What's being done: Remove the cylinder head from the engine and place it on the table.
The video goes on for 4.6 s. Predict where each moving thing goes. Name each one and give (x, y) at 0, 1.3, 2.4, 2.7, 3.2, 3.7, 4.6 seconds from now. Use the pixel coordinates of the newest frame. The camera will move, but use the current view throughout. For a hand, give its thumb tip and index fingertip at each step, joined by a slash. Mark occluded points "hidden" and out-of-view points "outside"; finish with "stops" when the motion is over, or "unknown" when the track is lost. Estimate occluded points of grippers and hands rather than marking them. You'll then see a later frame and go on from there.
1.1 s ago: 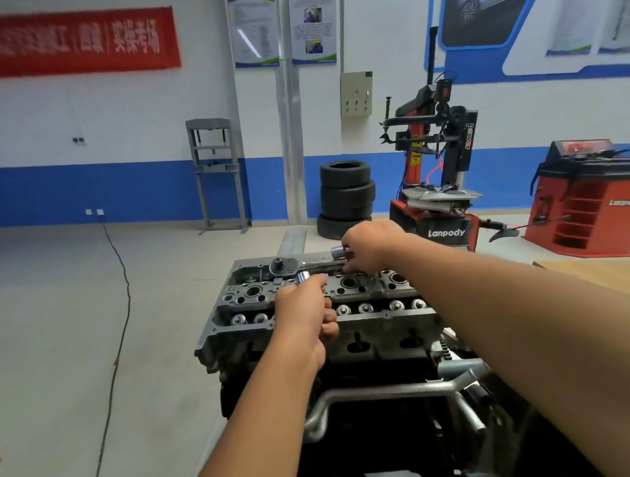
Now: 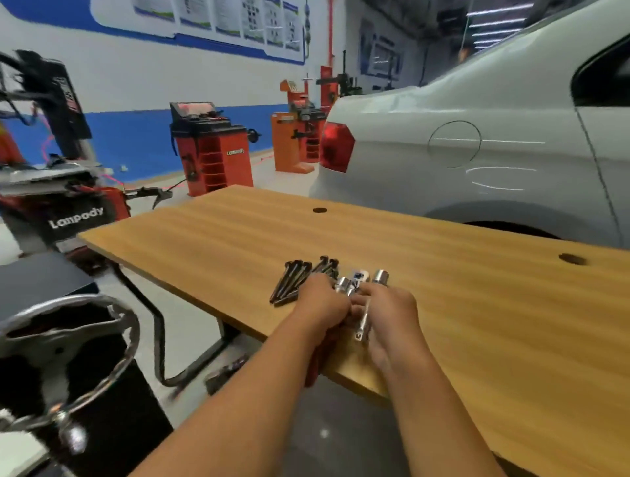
aluminium cylinder head: hidden hidden hidden hidden hidden outside (246, 190)
chrome ratchet wrench: (351, 297) (352, 282) hidden hidden hidden hidden hidden
left hand: (347, 305)/(346, 305) (312, 307)/(292, 282) unknown
right hand: (360, 292)/(352, 290) (304, 291)/(312, 282) outside outside outside outside (313, 180)/(318, 170)

